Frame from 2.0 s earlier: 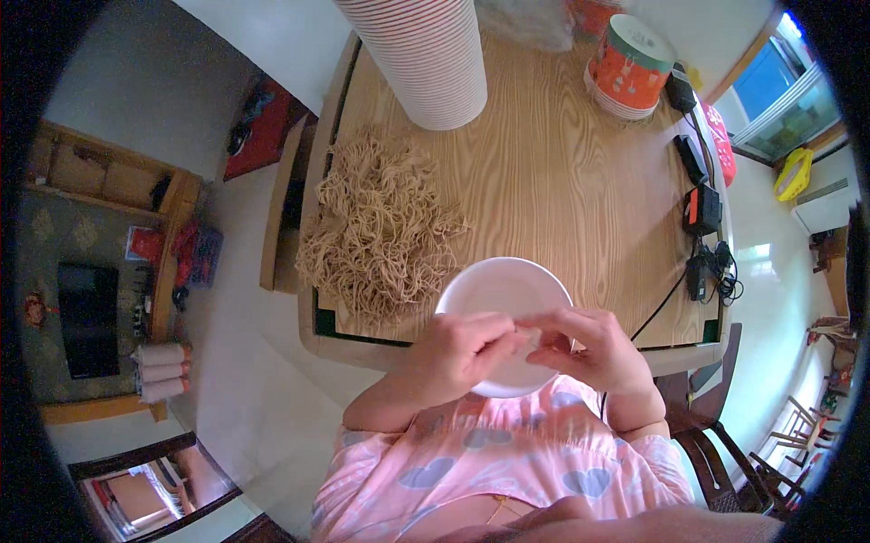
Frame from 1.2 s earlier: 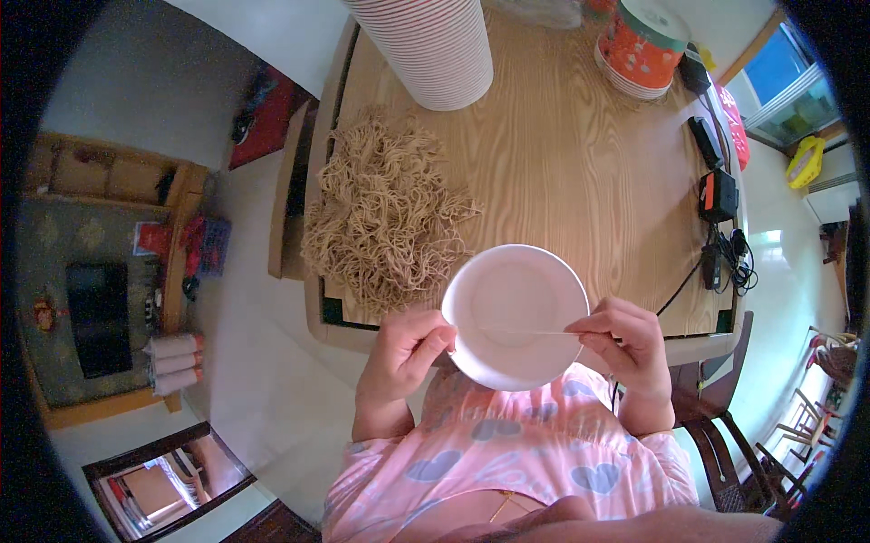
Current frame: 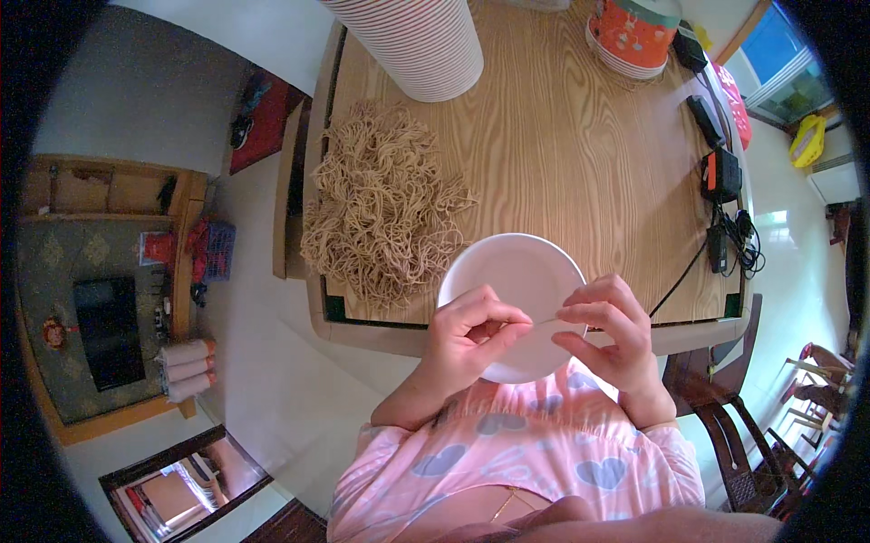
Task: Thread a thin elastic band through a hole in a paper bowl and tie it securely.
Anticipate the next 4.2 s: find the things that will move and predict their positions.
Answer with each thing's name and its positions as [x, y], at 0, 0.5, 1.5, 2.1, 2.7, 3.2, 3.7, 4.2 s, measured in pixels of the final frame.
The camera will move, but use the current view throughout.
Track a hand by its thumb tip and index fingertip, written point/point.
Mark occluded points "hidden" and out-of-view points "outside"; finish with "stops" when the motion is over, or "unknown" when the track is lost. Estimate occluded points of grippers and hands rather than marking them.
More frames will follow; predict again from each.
orange paper bowl with white inside: [514, 296] [513, 294] [524, 310] [523, 327] [522, 328] [523, 328] [523, 331] [551, 337]
thin tan elastic band: [540, 323] [539, 323] [551, 307] [455, 287] [457, 280] [459, 280] [572, 273] [536, 265]
left hand: [521, 326]/[524, 319] [520, 326]/[522, 320] [541, 311]/[541, 305] [557, 284]/[552, 279] [558, 280]/[555, 276] [561, 280]/[559, 277] [543, 269]/[551, 254] [536, 271]/[525, 268]
right hand: [556, 339]/[563, 313] [558, 331]/[566, 318] [597, 291]/[599, 295] [587, 273]/[578, 263] [577, 278]/[571, 269] [573, 278]/[571, 270] [589, 264]/[590, 258] [574, 261]/[580, 254]

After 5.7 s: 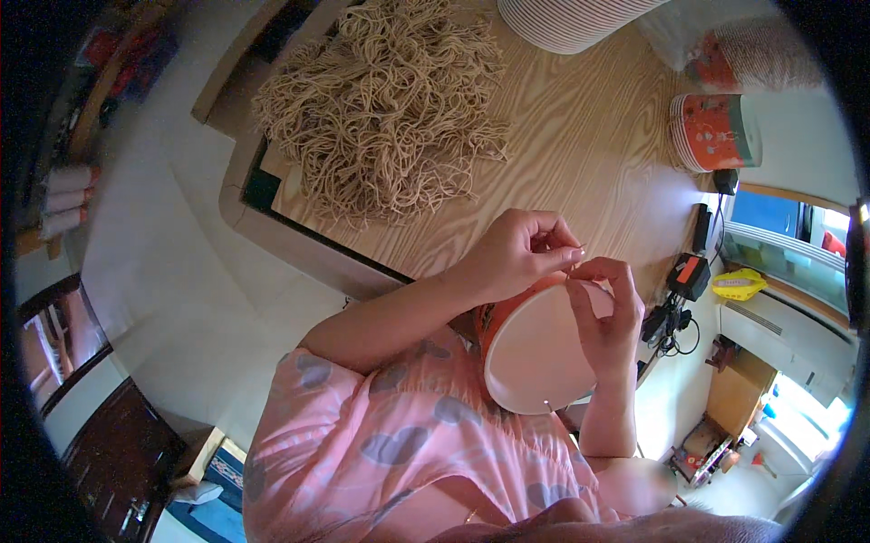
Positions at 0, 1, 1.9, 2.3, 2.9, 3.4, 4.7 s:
thin tan elastic band: [575, 263] [565, 265] [564, 256] [553, 254] [564, 255] [585, 265] [595, 272]
left hand: [577, 256]/[572, 257] [559, 256]/[557, 251] [560, 260]/[558, 257] [543, 236]/[543, 234] [560, 247]/[559, 243] [582, 254]/[577, 252] [593, 260]/[593, 261]
right hand: [575, 284]/[584, 272] [581, 261]/[583, 255] [577, 257]/[577, 251] [562, 268]/[564, 261] [570, 267]/[574, 259] [592, 267]/[594, 258] [607, 273]/[609, 269]

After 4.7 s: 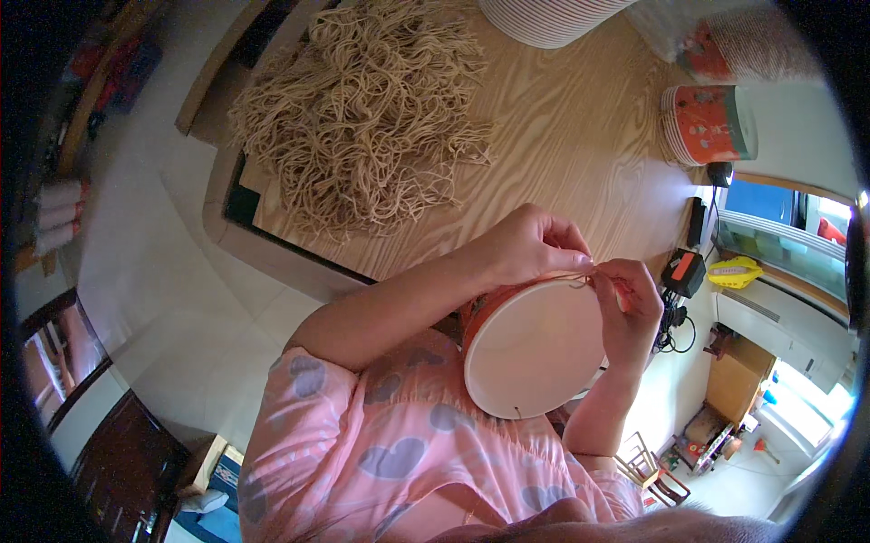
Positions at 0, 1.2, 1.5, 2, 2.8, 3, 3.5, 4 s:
left hand: [582, 265]/[582, 265] [585, 272]/[584, 269] [578, 275]/[572, 273] [578, 267]/[570, 265] [571, 272]/[558, 276] [573, 253]/[571, 259] [579, 249]/[578, 252] [586, 275]/[588, 267]

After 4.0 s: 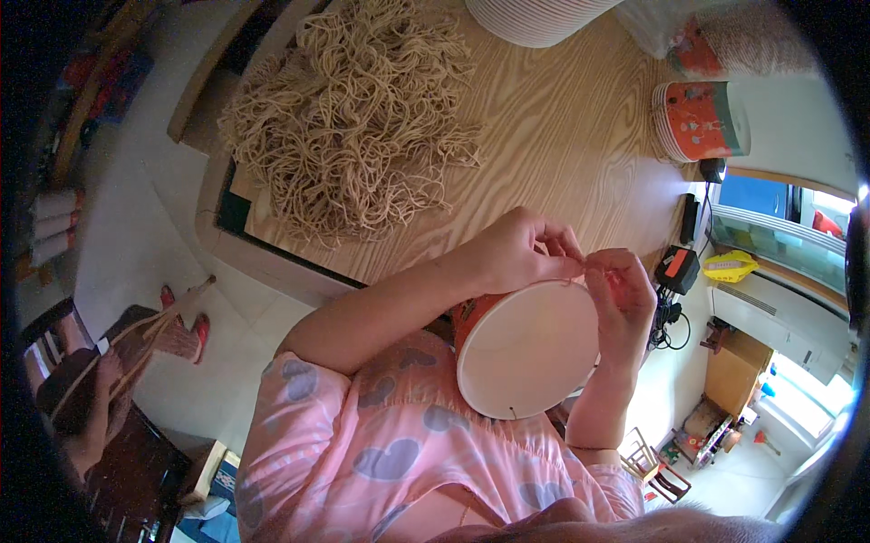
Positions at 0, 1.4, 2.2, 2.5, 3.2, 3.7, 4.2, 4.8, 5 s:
left hand: [577, 276]/[579, 268] [569, 271]/[563, 264] [564, 262]/[562, 254] [569, 264]/[567, 254] [570, 276]/[573, 263] [571, 274]/[573, 266] [567, 257]/[561, 255] [571, 256]/[568, 253] [573, 246]/[572, 244]
right hand: [581, 276]/[593, 266] [580, 277]/[590, 264] [579, 277]/[584, 267] [574, 276]/[573, 267] [589, 260]/[594, 259] [582, 263]/[587, 261] [572, 277]/[583, 269] [593, 275]/[594, 263] [594, 277]/[593, 267]

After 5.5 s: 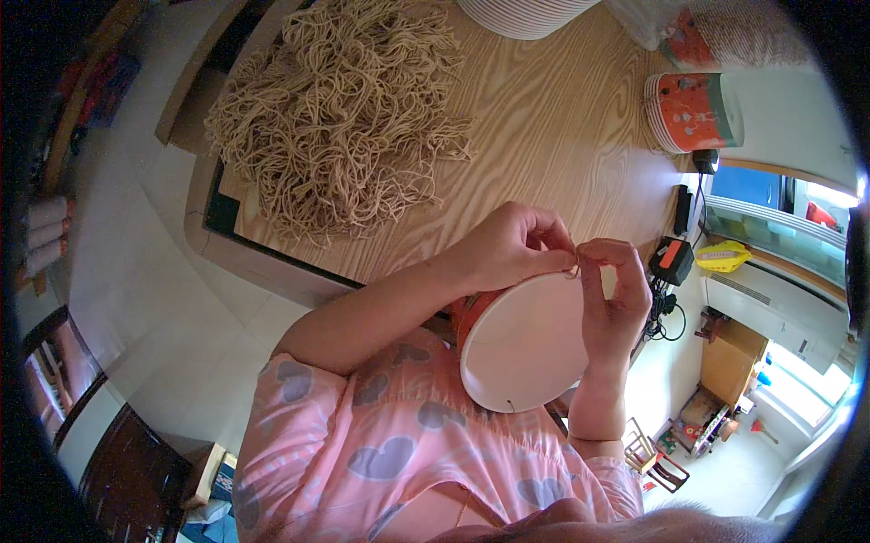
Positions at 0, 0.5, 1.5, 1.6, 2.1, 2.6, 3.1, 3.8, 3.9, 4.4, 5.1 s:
left hand: [572, 261]/[569, 256] [567, 247]/[562, 249] [576, 244]/[571, 241] [577, 246]/[572, 243] [572, 245]/[567, 246] [578, 252]/[574, 250] [578, 265]/[567, 259] [576, 270]/[569, 264] [575, 273]/[568, 265] [576, 264]/[573, 259] [578, 257]/[575, 250]
right hand: [585, 262]/[589, 254] [574, 267]/[578, 258] [583, 255]/[585, 249] [588, 256]/[592, 248] [586, 260]/[588, 255] [596, 259]/[597, 256] [600, 265]/[603, 265] [600, 261]/[603, 258] [597, 267]/[598, 266] [584, 273]/[589, 268] [582, 275]/[591, 270]

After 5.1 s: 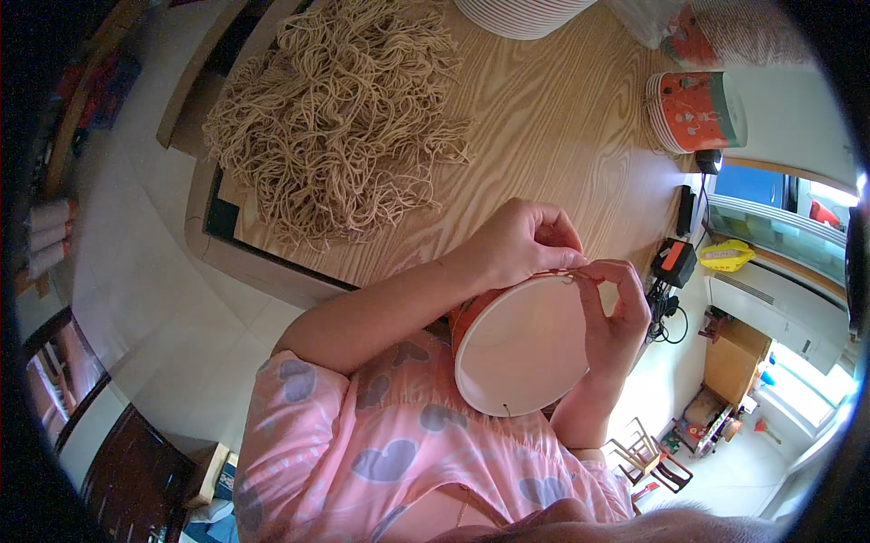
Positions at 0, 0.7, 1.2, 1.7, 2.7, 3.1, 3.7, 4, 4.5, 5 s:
left hand: [577, 261]/[575, 255] [574, 274]/[578, 267] [574, 271]/[576, 268] [573, 272]/[574, 267] [581, 274]/[584, 272] [581, 271]/[584, 271] [569, 280]/[568, 248] [566, 276]/[559, 255] [560, 255]/[560, 258] [563, 257]/[563, 254]
right hand: [582, 280]/[591, 274] [584, 279]/[595, 275] [581, 289]/[595, 287] [582, 283]/[591, 283] [591, 282]/[599, 276] [590, 288]/[594, 279] [576, 266]/[575, 273] [572, 250]/[567, 258] [577, 255]/[573, 260] [572, 254]/[575, 253]

